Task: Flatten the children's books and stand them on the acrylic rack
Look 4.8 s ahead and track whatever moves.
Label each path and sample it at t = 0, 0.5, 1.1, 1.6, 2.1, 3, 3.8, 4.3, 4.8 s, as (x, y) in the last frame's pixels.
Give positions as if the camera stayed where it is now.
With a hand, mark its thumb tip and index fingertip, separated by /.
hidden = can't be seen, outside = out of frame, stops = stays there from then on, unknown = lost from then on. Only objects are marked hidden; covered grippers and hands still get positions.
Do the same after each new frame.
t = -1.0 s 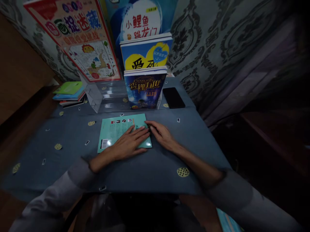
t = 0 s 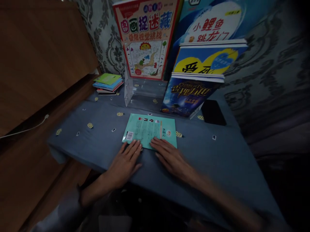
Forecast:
teal-backed Journey to the West book: (151, 131) (150, 131) (155, 140) (177, 151) (179, 139) (179, 140) (177, 147) stops
left hand: (141, 162)/(143, 146) (133, 157)/(133, 145) (134, 150)/(136, 140) (166, 139)/(165, 127) (172, 127)/(168, 119) (172, 123)/(170, 116) (173, 132)/(171, 121) (174, 133)/(170, 120) (177, 134)/(175, 122)
right hand: (155, 153)/(147, 143) (125, 138)/(121, 131) (165, 135)/(163, 126) (190, 166)/(195, 150) (193, 141)/(190, 131) (186, 133)/(186, 124) (183, 141)/(184, 130) (179, 136)/(181, 126) (179, 136)/(181, 126)

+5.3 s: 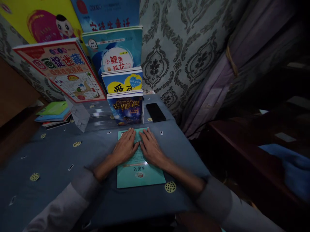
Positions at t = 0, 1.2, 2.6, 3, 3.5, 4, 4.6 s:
left hand: (138, 142)/(137, 131) (149, 139)/(151, 129) (149, 142)/(153, 135) (150, 146)/(154, 139) (154, 158)/(158, 149) (159, 180)/(163, 167) (159, 209)/(164, 189)
right hand: (141, 142)/(138, 133) (151, 126)/(148, 120) (157, 141)/(149, 135) (158, 146)/(150, 139) (163, 160)/(153, 150) (171, 187)/(158, 169) (175, 207)/(161, 187)

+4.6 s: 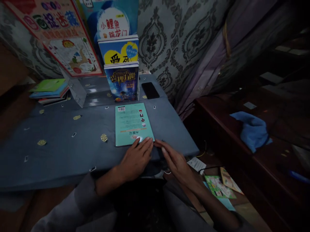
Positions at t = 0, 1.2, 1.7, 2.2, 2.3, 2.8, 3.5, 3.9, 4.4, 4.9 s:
teal-backed Journey to the West book: (133, 123) (133, 124) (135, 125) (135, 148) (135, 152) (133, 151) (123, 120) (122, 127) (124, 133) (124, 133)
left hand: (150, 156)/(154, 144) (123, 129)/(124, 119) (121, 113)/(121, 107) (119, 136)/(120, 125) (119, 137)/(120, 125) (110, 144)/(117, 132) (101, 109)/(115, 111) (104, 116)/(111, 120) (107, 126)/(106, 123) (108, 124)/(107, 118)
right hand: (161, 149)/(152, 140) (150, 139)/(144, 131) (143, 128)/(138, 120) (149, 174)/(142, 161) (151, 180)/(142, 162) (150, 167)/(143, 154) (135, 98)/(129, 106) (129, 108)/(128, 115) (135, 120)/(132, 114) (131, 123)/(128, 118)

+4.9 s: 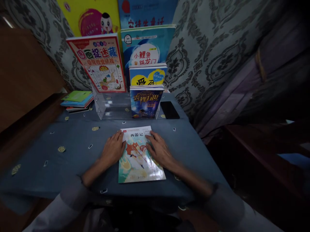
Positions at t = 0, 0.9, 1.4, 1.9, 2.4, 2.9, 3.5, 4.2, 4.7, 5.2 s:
teal-backed Journey to the West book: (139, 153) (139, 154) (139, 154) (139, 153) (140, 152) (138, 154) (139, 152) (132, 136) (117, 122) (94, 56)
left hand: (124, 141)/(124, 133) (140, 138)/(141, 130) (149, 135)/(152, 128) (149, 142)/(154, 136) (155, 168)/(162, 161) (145, 195)/(158, 183) (119, 155)/(121, 144) (108, 144)/(119, 132) (98, 129)/(107, 118) unknown
right hand: (148, 144)/(145, 137) (151, 138)/(147, 130) (155, 137)/(151, 126) (159, 145)/(153, 135) (168, 171)/(158, 158) (172, 193)/(159, 178) (155, 162)/(150, 153) (152, 132)/(147, 124) (129, 122)/(128, 124) (116, 52)/(109, 47)

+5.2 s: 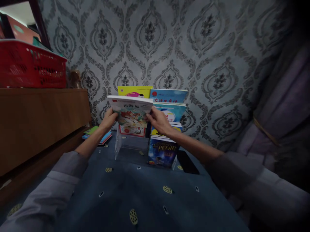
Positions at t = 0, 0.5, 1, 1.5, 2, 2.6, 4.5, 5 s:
teal-backed Journey to the West book: (131, 114) (132, 117) (133, 117) (133, 120) stops
right hand: (147, 115)/(143, 111) (147, 117)/(142, 114) (147, 115)/(144, 111) (147, 122)/(144, 118) (145, 123)/(143, 120) (145, 124)/(142, 119) unknown

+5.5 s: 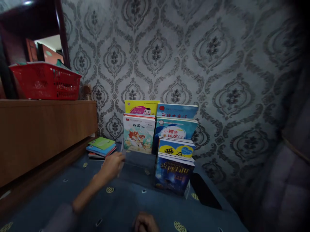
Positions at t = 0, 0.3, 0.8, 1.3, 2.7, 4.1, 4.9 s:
lime green book: (102, 143) (102, 143) (102, 141) (104, 142) (100, 152) (95, 192) outside
left hand: (119, 159)/(125, 162) (109, 154)/(106, 148) (106, 149)/(105, 146) (103, 151)/(102, 148) (90, 163)/(96, 158) (88, 176)/(89, 171) (143, 210)/(146, 200)
right hand: (134, 219)/outside (136, 226)/outside (138, 226)/outside (138, 228)/outside (137, 226)/outside (137, 227)/outside outside/(153, 222)

